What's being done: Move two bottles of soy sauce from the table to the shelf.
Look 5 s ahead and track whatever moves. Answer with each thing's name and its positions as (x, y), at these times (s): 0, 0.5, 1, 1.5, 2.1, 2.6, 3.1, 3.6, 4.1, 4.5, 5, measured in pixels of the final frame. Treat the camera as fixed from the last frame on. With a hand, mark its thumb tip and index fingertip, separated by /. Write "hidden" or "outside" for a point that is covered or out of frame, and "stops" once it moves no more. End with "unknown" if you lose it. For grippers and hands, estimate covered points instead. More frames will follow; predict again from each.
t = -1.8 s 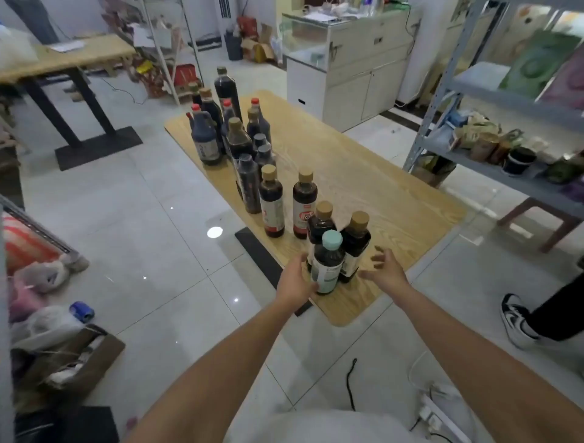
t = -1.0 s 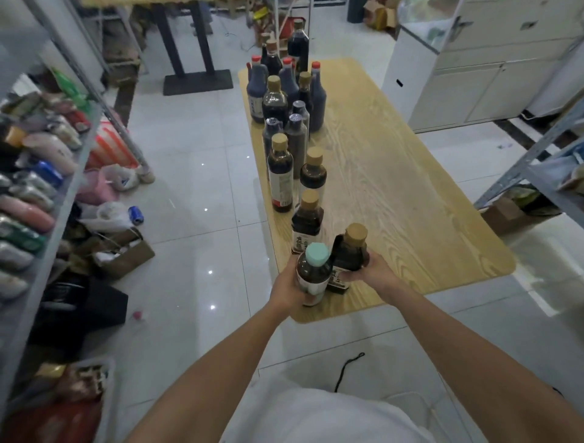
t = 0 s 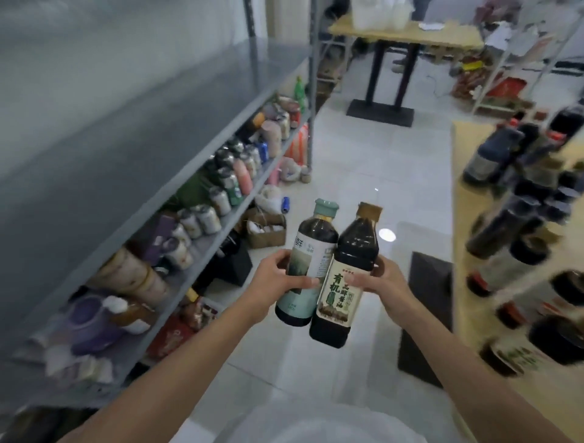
soy sauce bottle with mint-green cap: (307, 265) (76, 40) outside outside outside outside outside stops
square soy sauce bottle with cream label: (347, 277) (151, 65) outside outside outside outside outside stops
square soy sauce bottle with cream label: (534, 345) (534, 345) (534, 345) (534, 345) (534, 345) (534, 345) (534, 345) (534, 345) (534, 345) (548, 352) outside
round soy sauce bottle with red-and-white label: (543, 300) (543, 300) (543, 300) (543, 300) (543, 300) (543, 300) (543, 300) (543, 300) (543, 300) (543, 300) (563, 302)
left hand: (317, 285)/(306, 261) (123, 89)/(84, 61) outside outside outside outside (100, 89)/(54, 47) (317, 292)/(314, 251) (433, 327)/(441, 282) (532, 321)/(547, 277) (578, 329)/(562, 284)
right hand: (342, 283)/(347, 260) (156, 79)/(152, 64) outside outside outside outside (154, 100)/(161, 75) (387, 321)/(416, 308) (496, 388)/(553, 401) (520, 360)/(552, 344) (573, 391)/outside

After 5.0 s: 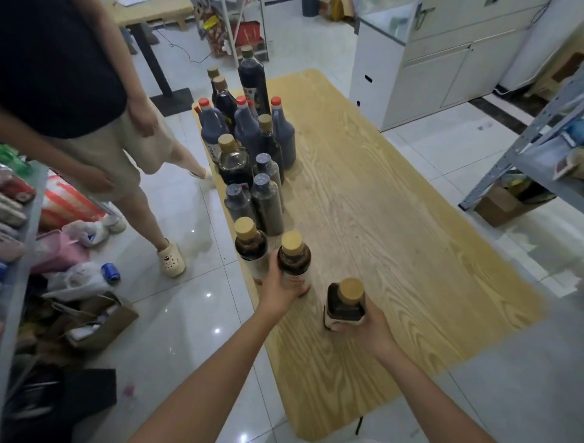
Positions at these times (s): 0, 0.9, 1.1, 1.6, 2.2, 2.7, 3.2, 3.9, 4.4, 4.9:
square soy sauce bottle with cream label: (345, 306) (232, 351) (34, 431) hidden hidden hidden hidden hidden hidden hidden
round soy sauce bottle with red-and-white label: (294, 265) (158, 388) outside hidden hidden hidden hidden hidden hidden hidden
left hand: (311, 284)/(287, 248) (183, 395)/(157, 369) outside unknown
right hand: (333, 337)/(341, 300) (230, 382)/(230, 339) outside/(55, 412) unknown

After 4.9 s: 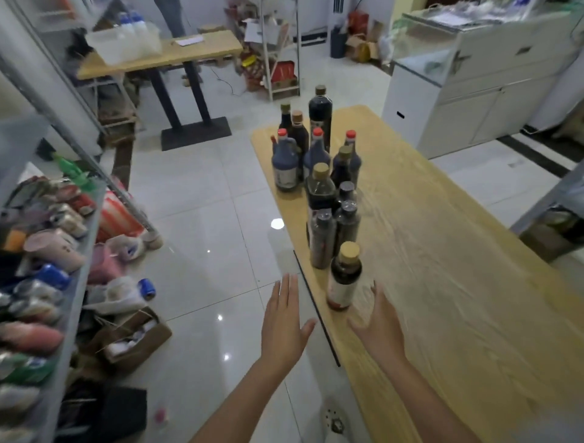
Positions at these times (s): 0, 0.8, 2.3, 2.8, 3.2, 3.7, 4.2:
round soy sauce bottle with red-and-white label: (343, 277) (336, 264) (290, 346) outside hidden hidden hidden
slim black bottle with gold characters: (346, 226) (346, 226) (344, 333) (55, 428) hidden hidden hidden
left hand: (316, 313)/(290, 270) (343, 275)/(328, 253) (289, 325)/(282, 312) outside/(10, 412) unknown
right hand: (341, 315)/(374, 280) (362, 259)/(366, 232) (349, 318)/(338, 315) (25, 404)/(65, 368) unknown

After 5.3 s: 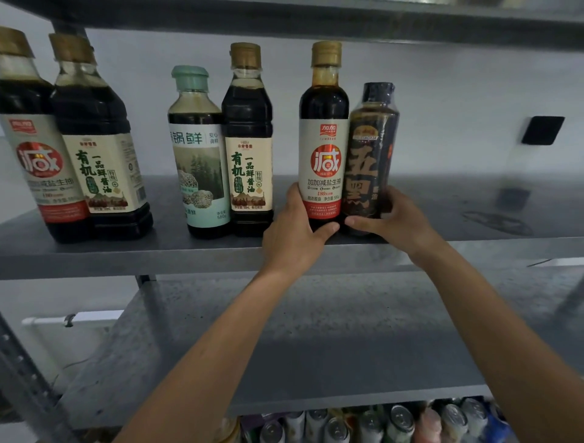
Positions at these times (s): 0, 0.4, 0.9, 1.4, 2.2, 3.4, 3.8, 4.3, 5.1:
round soy sauce bottle with red-and-white label: (323, 139) (326, 139) (327, 153) stops
left hand: (338, 221)/(306, 183) (340, 222)/(302, 180) outside/(410, 430) unknown
right hand: (344, 217)/(361, 191) (355, 224)/(364, 195) outside unknown

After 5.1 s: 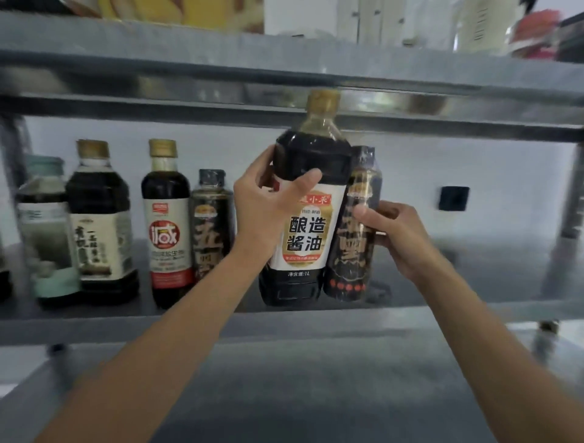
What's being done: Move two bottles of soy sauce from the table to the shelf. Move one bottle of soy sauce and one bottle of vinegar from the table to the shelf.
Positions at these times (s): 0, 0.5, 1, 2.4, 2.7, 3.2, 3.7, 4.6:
slim black bottle with gold characters: (353, 226) (339, 236) (338, 235) hidden hidden hidden hidden hidden
large square soy sauce bottle with white label: (306, 203) (290, 213) (286, 211) hidden hidden hidden hidden hidden
left hand: (319, 176)/(301, 156) (310, 277)/(277, 230) (294, 278)/(282, 238) unknown
right hand: (354, 211)/(348, 210) (324, 276)/(328, 248) (330, 281)/(328, 252) unknown

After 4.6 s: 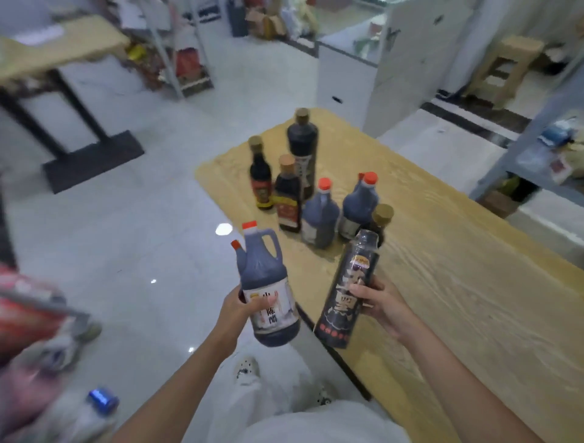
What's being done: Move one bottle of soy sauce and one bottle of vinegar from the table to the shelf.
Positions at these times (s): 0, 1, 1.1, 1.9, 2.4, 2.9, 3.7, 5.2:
slim black bottle with gold characters: (348, 290) outside outside (390, 271) (425, 302) (435, 302) (509, 304) (475, 355)
vinegar jug with red cap and spout: (267, 288) outside outside (344, 265) (357, 280) (347, 277) stops
vinegar bottle with lime-green label: (376, 228) (376, 228) (376, 228) (376, 228) (376, 228) (376, 228) (449, 219) (386, 333)
left hand: (275, 302)/(270, 287) outside outside (338, 296)/(337, 253) (349, 301)/(358, 265) (372, 215)/(386, 184) (526, 124)/(501, 124) (420, 328)/(433, 290)
right hand: (349, 292)/(344, 277) outside outside (391, 286)/(394, 265) (414, 313)/(437, 302) (422, 315)/(447, 298) (492, 307)/(518, 292) (465, 361)/(495, 344)

